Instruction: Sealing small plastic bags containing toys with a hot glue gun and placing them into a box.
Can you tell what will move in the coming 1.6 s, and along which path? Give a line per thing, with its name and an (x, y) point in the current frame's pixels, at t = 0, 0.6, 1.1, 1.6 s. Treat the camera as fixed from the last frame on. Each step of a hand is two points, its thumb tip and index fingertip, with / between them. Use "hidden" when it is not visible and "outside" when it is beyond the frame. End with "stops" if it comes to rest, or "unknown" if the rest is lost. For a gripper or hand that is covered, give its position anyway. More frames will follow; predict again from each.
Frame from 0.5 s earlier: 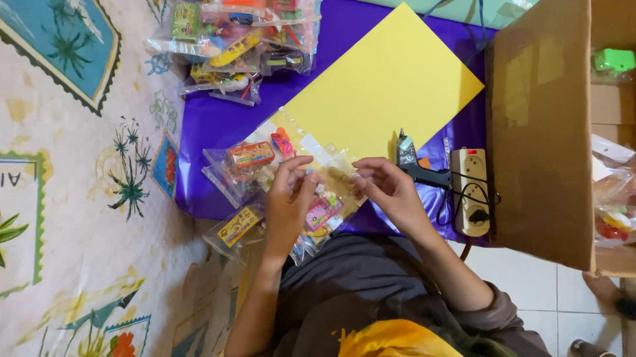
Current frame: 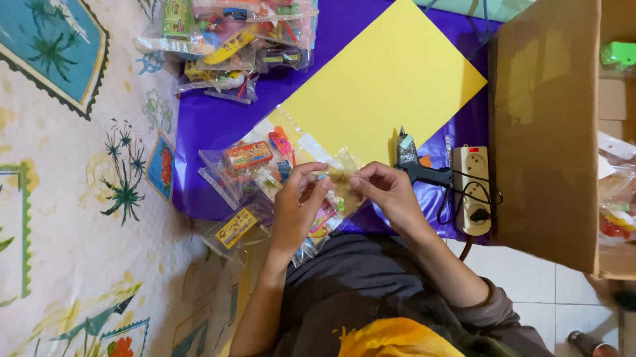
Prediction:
small clear plastic bag with tiny white and green toy: (337, 185) (347, 180) (397, 197) (431, 205)
left hand: (327, 181)/(328, 167) (320, 177)/(321, 166) (380, 189)/(382, 175) (412, 192)/(414, 181)
right hand: (353, 184)/(352, 181) (389, 176)/(390, 177) (430, 177)/(440, 177) (465, 189)/(457, 178)

